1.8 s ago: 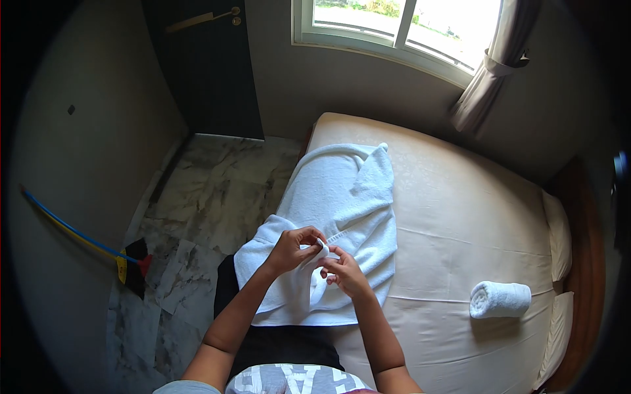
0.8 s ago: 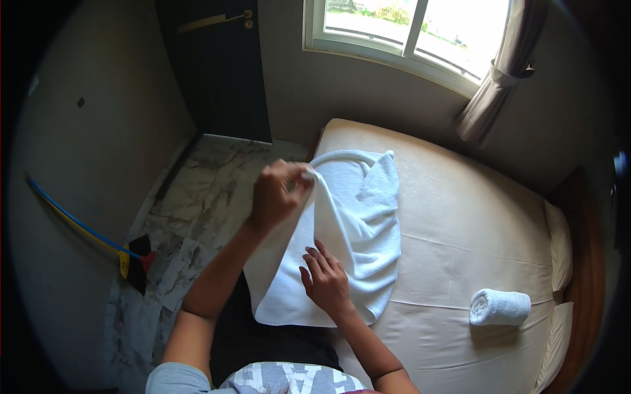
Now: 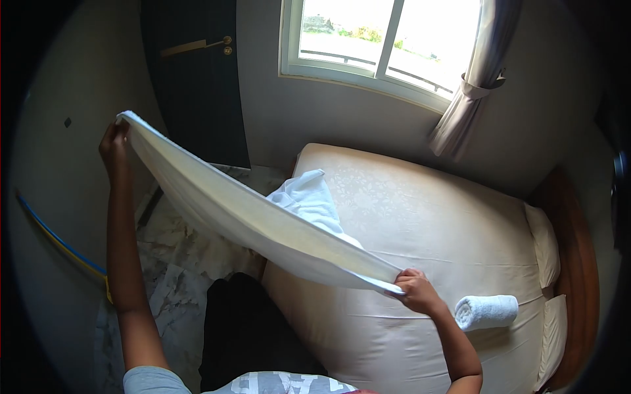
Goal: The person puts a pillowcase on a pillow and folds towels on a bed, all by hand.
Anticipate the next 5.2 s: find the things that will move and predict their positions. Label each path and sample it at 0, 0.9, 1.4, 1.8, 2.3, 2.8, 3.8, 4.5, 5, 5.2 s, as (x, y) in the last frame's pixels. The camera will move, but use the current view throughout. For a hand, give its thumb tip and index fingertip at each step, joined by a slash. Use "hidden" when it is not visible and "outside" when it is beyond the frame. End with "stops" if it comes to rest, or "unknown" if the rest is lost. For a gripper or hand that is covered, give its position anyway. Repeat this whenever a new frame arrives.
white bath towel: (271, 227) (339, 84) (354, 258) (362, 255) (359, 248) (362, 253) (368, 253) (369, 254) (378, 263) (364, 264)
left hand: (122, 122)/(124, 117) (144, 70)/(153, 61) (289, 298)/(289, 292) (326, 275)/(322, 266) (323, 285)/(319, 278) (314, 267)/(316, 265) (287, 215)/(289, 211) (285, 230)/(289, 221) (274, 210)/(277, 205) (218, 192)/(219, 187)
right hand: (390, 295)/(394, 295) (536, 136)/(534, 138) (413, 340)/(414, 335) (324, 275)/(333, 264) (341, 311)/(358, 303) (414, 342)/(425, 328) (474, 340)/(467, 332) (476, 327)/(467, 328) (482, 340)/(476, 342) (502, 359)/(499, 361)

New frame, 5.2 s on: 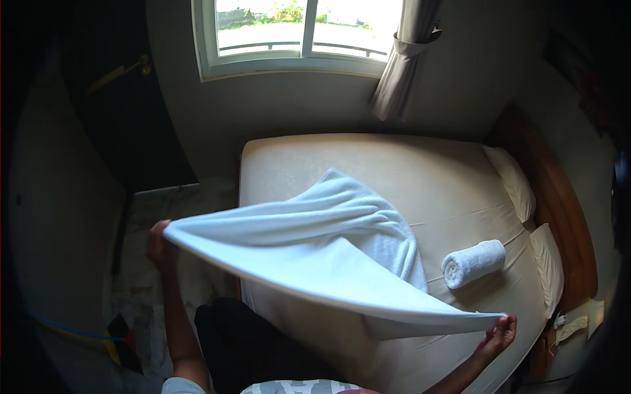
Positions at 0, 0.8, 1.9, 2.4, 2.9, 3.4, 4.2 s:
white bath towel: (335, 258) (396, 72) (337, 290) (329, 247) (320, 241) stops
left hand: (165, 231)/(164, 225) (142, 10)/(147, 9) (156, 345)/(161, 341) (226, 195)/(226, 194) (261, 198)/(255, 177) (262, 214)/(267, 205) (202, 208)/(206, 200)
right hand: (505, 317)/(503, 317) (558, 127)/(554, 121) (507, 343)/(502, 338) (444, 205)/(445, 211) (402, 194)/(411, 188) (371, 219)/(369, 202) (407, 195)/(404, 192)

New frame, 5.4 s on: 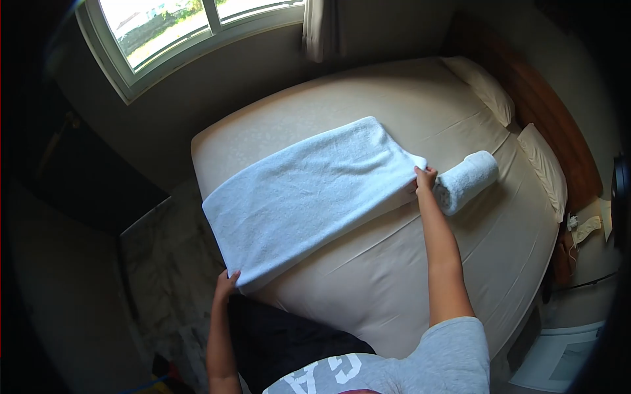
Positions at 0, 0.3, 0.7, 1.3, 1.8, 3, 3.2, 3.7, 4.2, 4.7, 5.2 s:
white bath towel: (308, 194) (308, 195) (304, 199) (302, 200) (277, 150) (306, 189) (306, 190) (306, 186) (308, 183) (307, 185) (300, 175)
left hand: (239, 271)/(237, 271) (232, 279)/(229, 282) (216, 227)/(201, 216) (228, 217)/(230, 212) (216, 223)/(219, 213) (292, 294)/(285, 276) (283, 286)/(287, 274) (273, 261)/(269, 260) (273, 243)/(264, 246) (307, 258)/(311, 247) (318, 232)/(316, 217)
right hand: (415, 166)/(426, 167) (422, 178)/(435, 172) (397, 211)/(414, 210) (398, 174)/(399, 173) (355, 37)/(373, 32) (371, 276)/(374, 256) (367, 269)/(364, 258) (371, 235)/(376, 227) (353, 259)/(345, 252) (351, 246)/(345, 240) (343, 211)/(336, 209)

